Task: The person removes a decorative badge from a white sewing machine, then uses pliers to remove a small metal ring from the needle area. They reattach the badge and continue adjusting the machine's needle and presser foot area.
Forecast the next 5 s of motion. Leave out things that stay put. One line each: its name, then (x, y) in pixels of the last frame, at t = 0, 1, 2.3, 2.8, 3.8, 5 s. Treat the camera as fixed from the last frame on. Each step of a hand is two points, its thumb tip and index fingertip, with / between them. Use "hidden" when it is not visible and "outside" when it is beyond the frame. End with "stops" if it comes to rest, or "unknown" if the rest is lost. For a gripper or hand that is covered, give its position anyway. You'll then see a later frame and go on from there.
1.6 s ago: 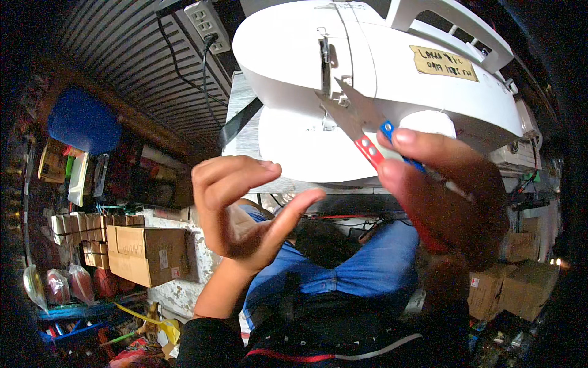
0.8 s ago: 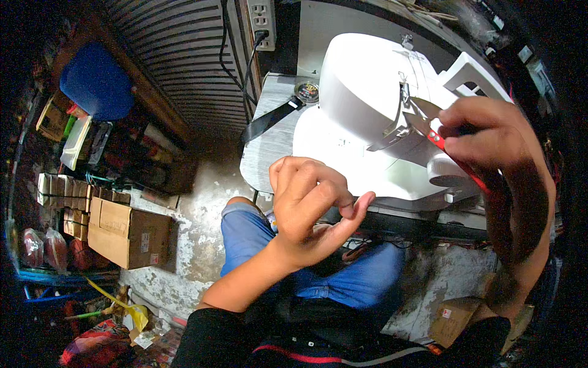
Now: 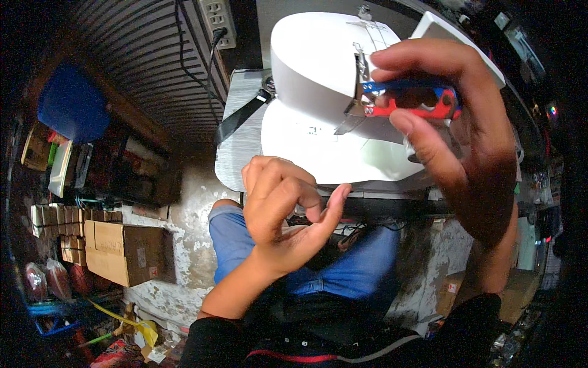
red and blue thread snips: (395, 98) (427, 131) (381, 50) (419, 213) (368, 215) (368, 198)
thin dark sewing thread: hidden hidden hidden hidden (348, 92) (364, 161)
left hand: (338, 189)/(312, 215) (328, 191)/(300, 221) (323, 203)/(296, 228) (297, 206)/(278, 222) (293, 140)/(288, 121) (297, 132)/(305, 126)
right hand: (412, 117)/(397, 64) (453, 170)/(469, 121) (394, 148)/(380, 68) (424, 236)/(420, 152) (382, 235)/(383, 214) (370, 212)/(361, 185)

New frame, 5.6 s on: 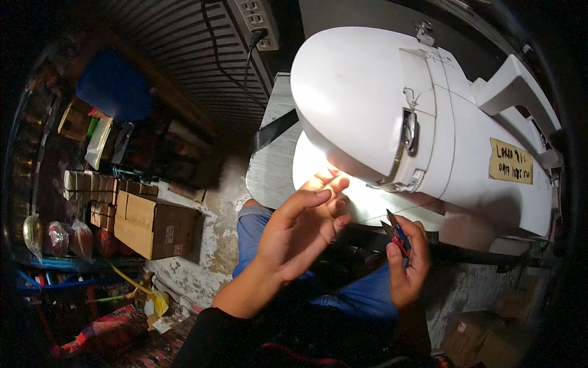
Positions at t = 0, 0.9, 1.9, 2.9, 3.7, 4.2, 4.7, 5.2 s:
red and blue thread snips: (399, 237) hidden hidden hidden hidden (504, 282) (387, 233) (452, 257)
thin dark sewing thread: (367, 219) (435, 135) stops
left hand: (320, 194)/(329, 170) (346, 119)/(399, 89) (338, 117)/(392, 91) (336, 137)/(383, 91) (344, 171)/(383, 107) (309, 201)/(289, 153) (302, 244)/(278, 206) (303, 266)/(289, 248)
right hand: (388, 246)/(396, 219) (534, 201)/(534, 191) (529, 200)/(532, 188) (536, 187)/(531, 170) (533, 197)/(541, 180) (493, 285)/(497, 225) (371, 258)/(385, 216) (434, 263)/(467, 245)

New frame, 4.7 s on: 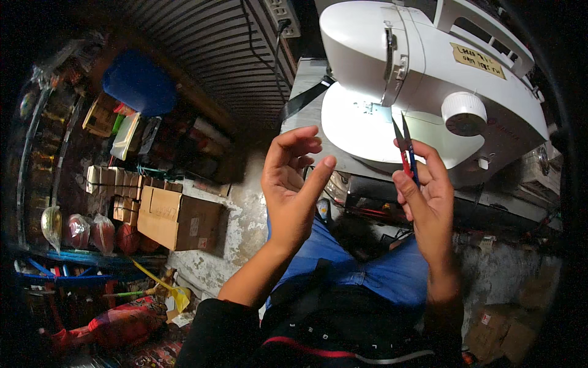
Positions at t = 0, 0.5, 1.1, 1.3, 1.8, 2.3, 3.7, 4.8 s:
red and blue thread snips: (407, 156) (466, 157) (456, 152) (447, 147) (491, 122) hidden hidden hidden
thin dark sewing thread: (415, 52) (415, 52) (415, 52) (415, 52) (415, 52) (415, 52) (382, 137) (383, 111)
left hand: (335, 162)/(311, 132) (337, 183)/(324, 164) (298, 186)/(284, 170) (295, 183)/(284, 167) (328, 154)/(329, 128) (390, 98)/(352, 29) (368, 138)/(364, 180) (355, 187)/(340, 154)
right hand: (397, 178)/(403, 145) (452, 167)/(475, 143) (441, 159)/(461, 128) (426, 156)/(451, 125) (483, 147)/(506, 109) unknown

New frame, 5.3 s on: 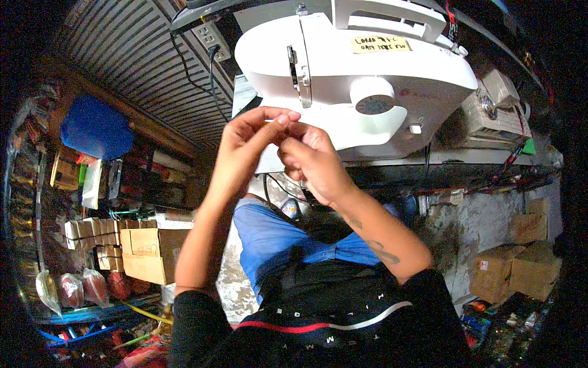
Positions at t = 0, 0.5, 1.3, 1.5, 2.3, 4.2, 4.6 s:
thin dark sewing thread: (292, 121) (246, 114) (252, 28) (258, 78) (303, 142) (305, 89) (306, 91)
left hand: (286, 120)/(294, 114) (256, 88)/(266, 95) (242, 23)/(228, 44) (249, 65)/(220, 100) (294, 145)/(283, 175) (293, 103)/(283, 102) (290, 103)/(283, 103)
right hand: (279, 132)/(273, 141) (221, 137)/(208, 146) (316, 208)/(308, 192) (318, 214)/(309, 200) (345, 146)/(326, 125) (317, 99)/(322, 93) (316, 98)/(321, 92)

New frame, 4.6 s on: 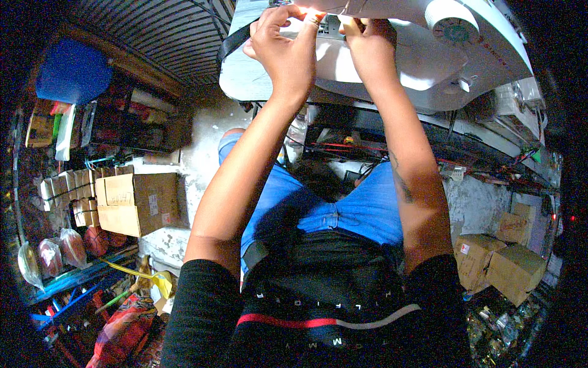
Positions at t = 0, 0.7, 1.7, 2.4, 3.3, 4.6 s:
red and blue thread snips: hidden hidden hidden (411, 211) (321, 224) hidden
thin dark sewing thread: (331, 12) hidden hidden hidden (301, 224) (288, 210)
left hand: (313, 17)/(302, 16) (272, 114)/(264, 108) (215, 171)/(226, 158) (289, 228)/(307, 221) (291, 240)/(299, 242) (275, 208)/(284, 237)
right hand: (340, 24)/(347, 19) (332, 76)/(322, 67) (437, 80)/(437, 69) (422, 211)/(408, 194) (334, 215)/(316, 238) (348, 183)/(328, 169)

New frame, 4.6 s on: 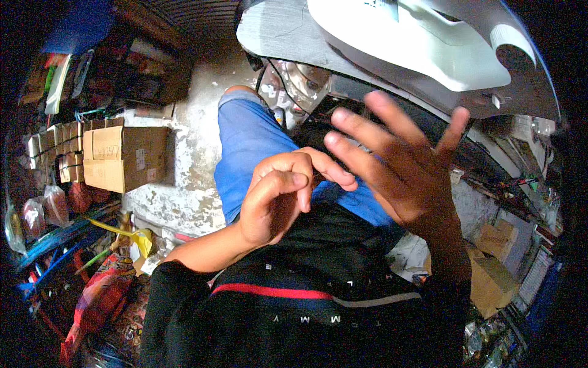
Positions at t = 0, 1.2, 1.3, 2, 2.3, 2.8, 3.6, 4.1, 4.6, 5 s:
thin dark sewing thread: (311, 179) (379, 97) (378, 81) (382, 54) (384, 81) (415, 97) (396, 15) stops
left hand: (298, 175)/(300, 208) (364, 98)/(361, 93) (361, 85)/(356, 80) (363, 74)/(364, 46) (358, 81)/(361, 68) (393, 97)/(422, 67) (344, 48)/(348, 24) (354, 8)/outside (354, 9)/outside (352, 10)/outside
right hand: (370, 161)/(353, 143) (391, 113)/(380, 85) (393, 93)/(389, 75) (386, 56)/(392, 53) (380, 88)/(393, 70) (410, 104)/(419, 94) (400, 37)/(404, 24) (400, 31)/(404, 25) (403, 25)/(406, 24) (402, 26)/(406, 24)

